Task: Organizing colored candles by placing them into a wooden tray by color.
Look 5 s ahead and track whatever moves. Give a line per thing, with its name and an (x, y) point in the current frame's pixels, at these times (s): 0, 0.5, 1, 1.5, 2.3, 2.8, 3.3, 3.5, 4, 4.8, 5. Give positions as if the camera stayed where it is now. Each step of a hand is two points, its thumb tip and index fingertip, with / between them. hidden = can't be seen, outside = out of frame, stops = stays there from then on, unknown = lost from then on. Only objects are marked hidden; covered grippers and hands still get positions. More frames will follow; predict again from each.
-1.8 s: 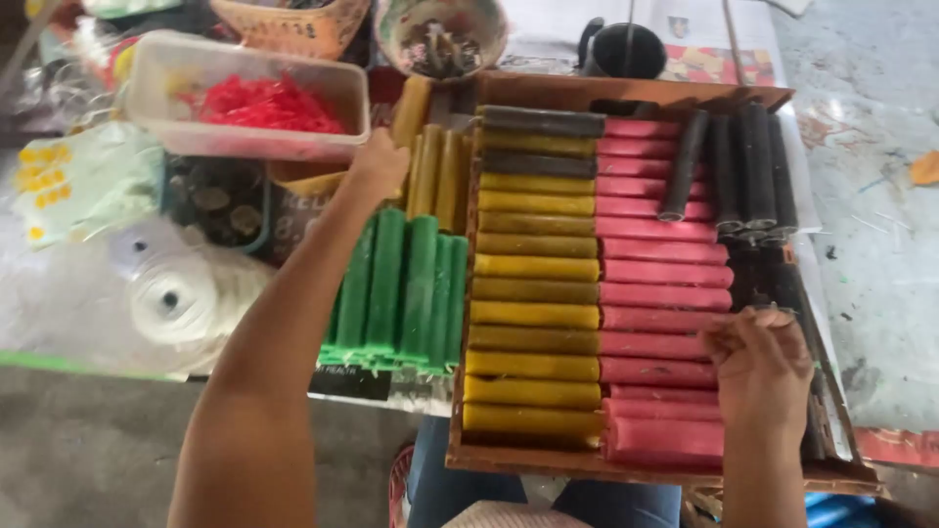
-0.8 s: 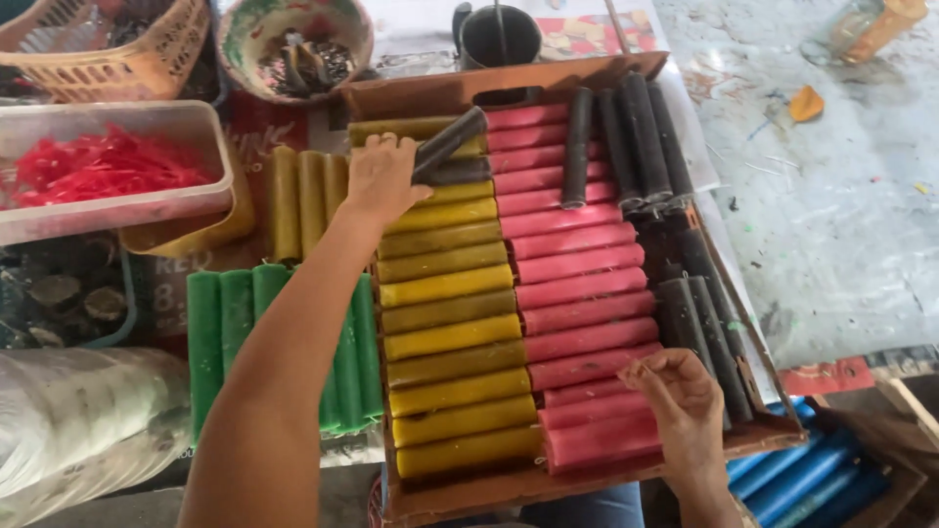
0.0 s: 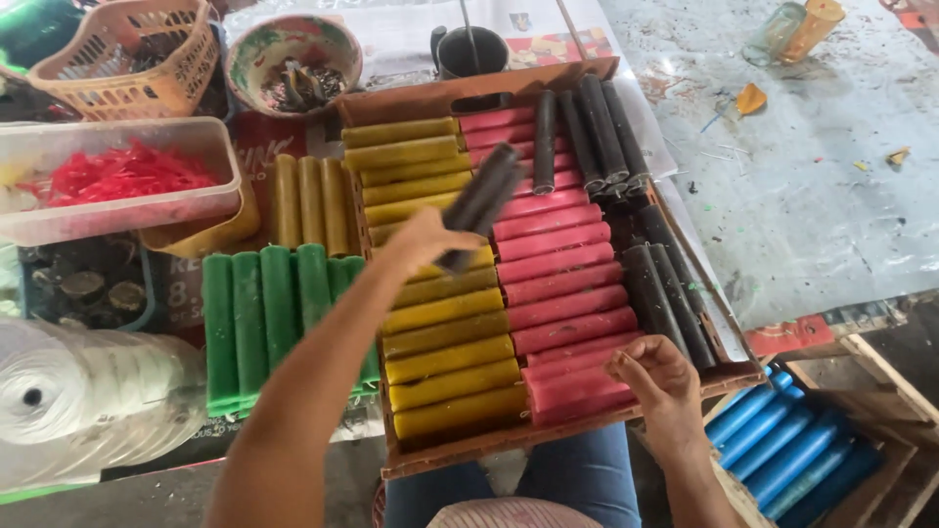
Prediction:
black candle: (478, 191) (546, 162) (566, 143) stops
black candle: (487, 210) (564, 184) (562, 163) stops
dark yellow candle: (402, 153) (402, 153) (402, 153) (423, 166) (476, 345) (490, 312) (319, 170) (330, 171) (344, 183) stops
dark yellow candle: (399, 132) (399, 132) (399, 132) (399, 132) (399, 132) (399, 132) (399, 132) (399, 132) (408, 134) (489, 334) (501, 328)
left hand: (479, 251)/(467, 228) (570, 218)/(548, 211) (486, 148)/(469, 106) (420, 187)/(398, 177) (450, 322)/(502, 358) (491, 379)/(486, 337) (335, 197)/(298, 176) (346, 213)/(323, 187) (368, 135)/(374, 129) (473, 323)/(500, 335) (476, 327)/(504, 348)
right hand: (620, 357)/(630, 359) (607, 357)/(615, 360) (638, 357)/(652, 357) (599, 361)/(610, 357) (490, 239)/(488, 229) (541, 219)/(521, 232) (550, 245)/(539, 241) (565, 250)/(557, 249) (574, 292)/(558, 292) (507, 264)/(502, 243) (501, 239)/(513, 257)

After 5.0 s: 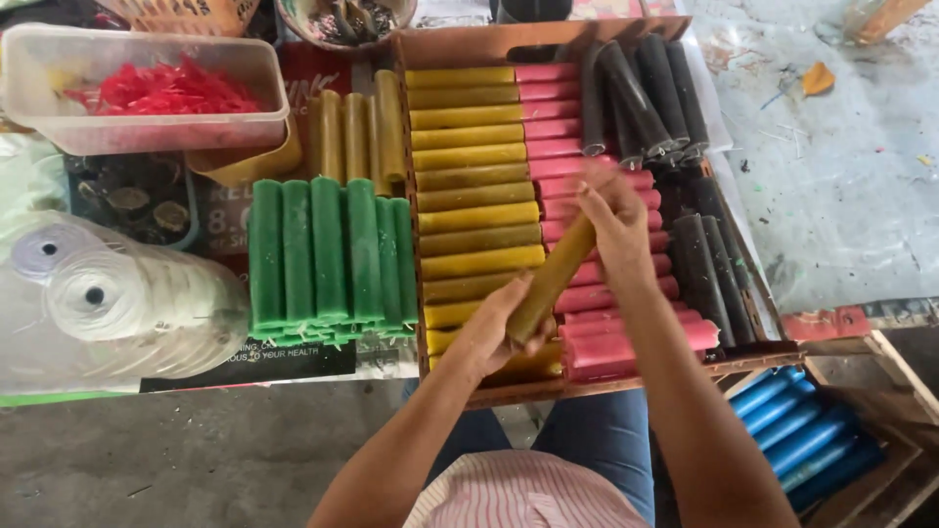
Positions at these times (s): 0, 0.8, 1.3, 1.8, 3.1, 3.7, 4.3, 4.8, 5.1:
dark yellow candle: (555, 276) (375, 91) (363, 113) (363, 128) stops
yellow candle: (496, 365) (496, 365) (496, 365) (496, 363) (547, 280) (557, 260) (321, 125) (328, 139) (328, 139)
left hand: (530, 272)/(554, 297) (372, 133)/(354, 106) (379, 148)/(360, 138) (437, 370)/(423, 379) (566, 345)/(549, 293) (541, 318)/(527, 277) (322, 146)/(309, 142) (456, 342)/(455, 338) (451, 341)/(452, 338)
right hand: (566, 185)/(575, 206) (646, 197)/(632, 201) (647, 247)/(635, 248) (522, 334)/(514, 319) (535, 209)/(548, 191) (590, 165)/(582, 185) (586, 210)/(577, 194) (522, 291)/(517, 275) (537, 302)/(527, 282)

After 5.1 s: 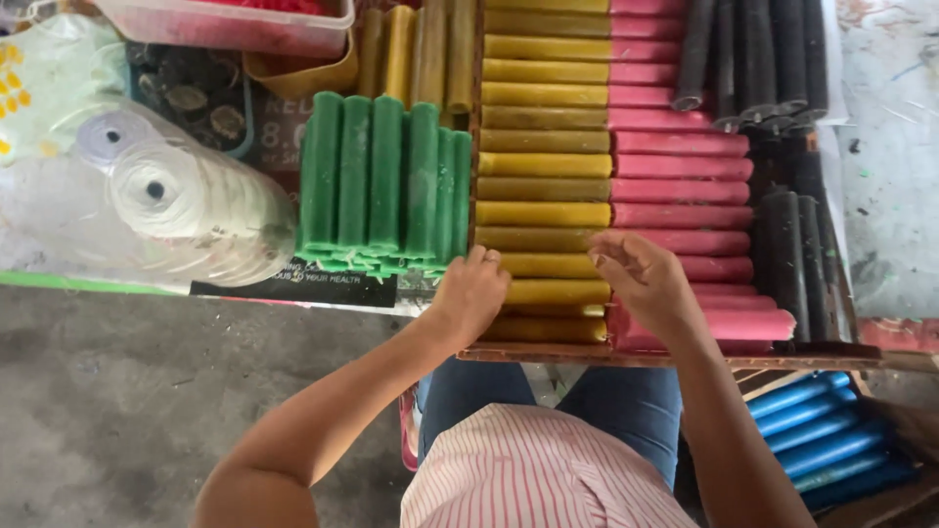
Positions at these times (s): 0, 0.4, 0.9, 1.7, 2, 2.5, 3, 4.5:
yellow candle: (550, 292) (575, 270) (616, 254) (584, 240) (602, 225) outside hidden (376, 47)
yellow candle: (546, 265) (546, 265) (546, 265) (546, 265) (546, 265) (546, 265) (546, 265) (569, 294)
left hand: (494, 290)/(496, 287) (541, 282)/(520, 256) (556, 306)/(553, 286) (598, 284)/(586, 260) (586, 296)/(587, 260) (390, 29)/(359, 24) (414, 43)/(407, 42) (567, 291)/(592, 309)
right hand: (596, 261)/(588, 238) (503, 320)/(519, 236) (623, 215)/(623, 197) (592, 145)/(589, 169) (649, 121)/(628, 142) (675, 170)/(654, 152) (673, 196)/(657, 178) (622, 179)/(594, 180)

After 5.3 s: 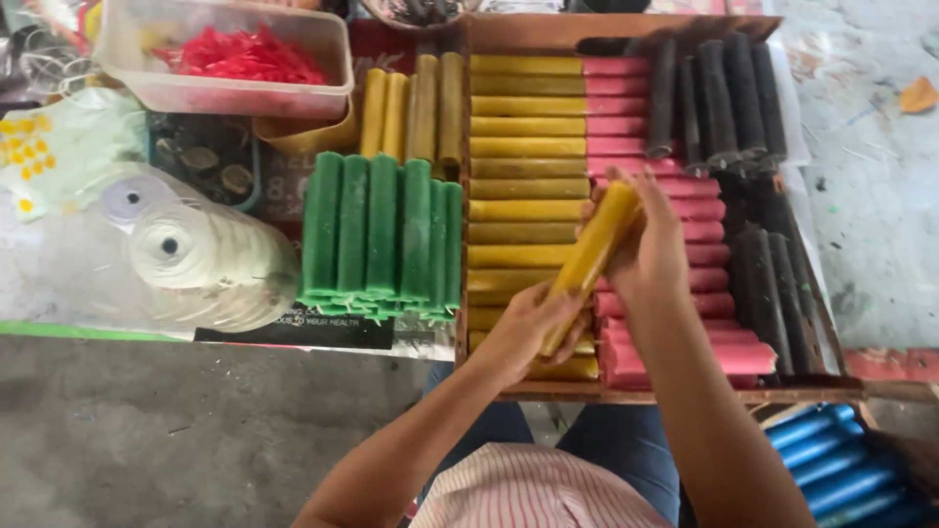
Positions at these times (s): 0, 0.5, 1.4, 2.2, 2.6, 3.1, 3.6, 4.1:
yellow candle: (590, 261) (397, 60) (404, 101) stops
dark yellow candle: (511, 280) (511, 280) (547, 286) (543, 334) (591, 278) (565, 250) (364, 48) (383, 93)
left hand: (584, 284)/(586, 301) (394, 74)/(381, 86) (503, 297)/(499, 279) (505, 333)/(542, 360) (582, 335)/(570, 271) (566, 293)/(572, 287) (363, 79)/(349, 75) (414, 109)/(402, 64)
right hand: (643, 172)/(612, 171) (599, 254)/(581, 234) (624, 273)/(611, 261) (573, 236)/(567, 220) (596, 206)/(601, 196) (584, 179)/(585, 163) (569, 282)/(555, 249) (584, 291)/(589, 253)

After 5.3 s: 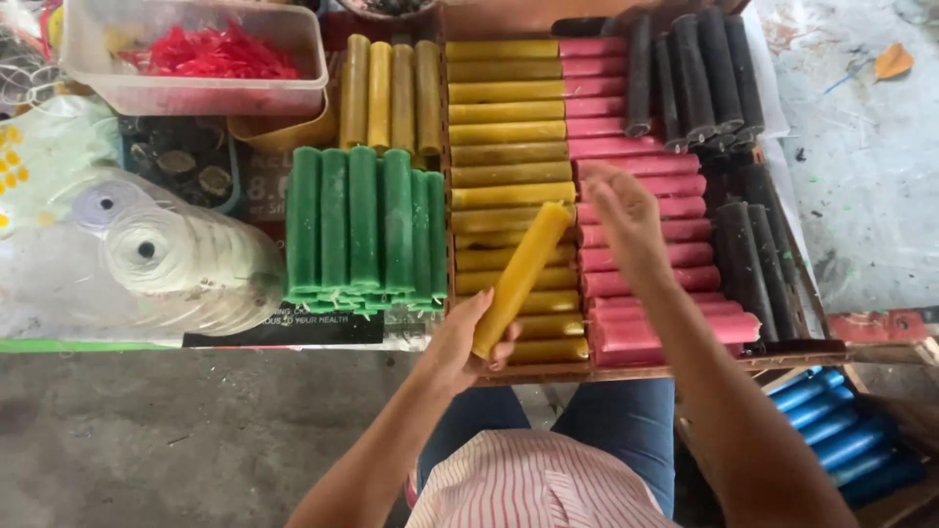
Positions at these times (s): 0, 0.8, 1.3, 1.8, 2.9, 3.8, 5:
yellow candle: (521, 280) (627, 208) (428, 69) (324, 33) (325, 77) stops
dark yellow candle: (496, 220) (496, 220) (496, 220) (496, 220) (496, 220) (530, 257) (569, 257)
left hand: (494, 284)/(518, 302) (584, 294)/(543, 224) (422, 111)/(417, 93) (326, 52)/(312, 55) (461, 148)/(452, 160) (492, 314)/(505, 308) (547, 332)/(552, 272)
right hand: (592, 188)/(581, 177) (678, 98)/(656, 123) (703, 144)/(713, 141) (727, 198)/(715, 181) (673, 212)/(666, 194) (453, 349)/(440, 312) (586, 152)/(585, 171)

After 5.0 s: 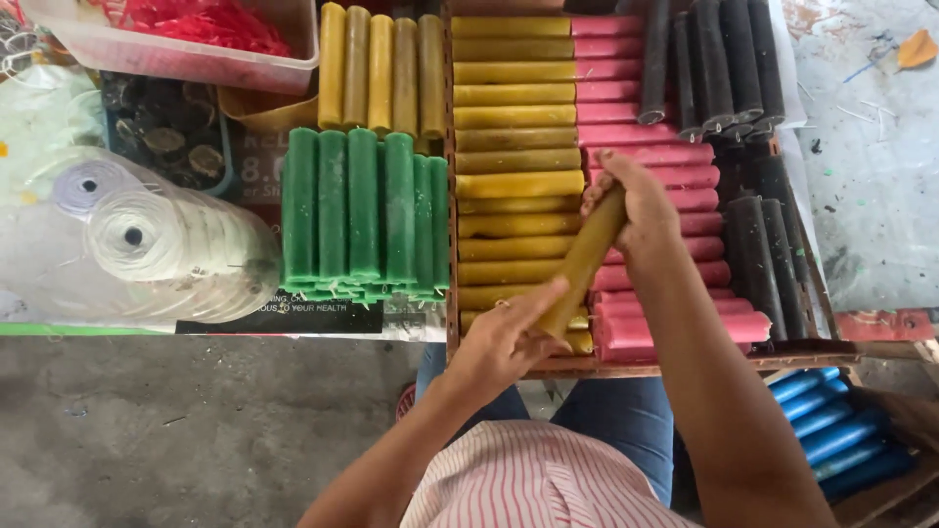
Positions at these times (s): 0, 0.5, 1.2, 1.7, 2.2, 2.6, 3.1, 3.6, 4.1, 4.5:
dark yellow candle: (582, 264) (560, 225) (332, 35) (335, 57) stops
yellow candle: (519, 183) (519, 183) (519, 183) (528, 185) (546, 235) (551, 290) (592, 253) (378, 4) (373, 20) (373, 20)
dark yellow candle: (518, 160) (518, 160) (518, 160) (518, 160) (518, 160) (518, 160) (518, 160) (518, 160) (518, 160) (530, 175)
left hand: (556, 340)/(564, 280) (561, 285)/(538, 216) (349, 71)/(322, 52) (493, 185)/(491, 177) (501, 261)/(517, 281) (514, 297)/(547, 323) (571, 323)/(552, 274) (386, 60)/(369, 64) (426, 83)/(395, 65) (500, 201)/(486, 172)
right hand: (600, 151)/(599, 171) (588, 126)/(576, 151) (690, 176)/(685, 166) (666, 199)/(654, 185) (464, 315)/(444, 265) (585, 182)/(568, 185) (628, 142)/(629, 154) (668, 176)/(664, 147) (666, 205)/(648, 185) (640, 225)/(628, 207)

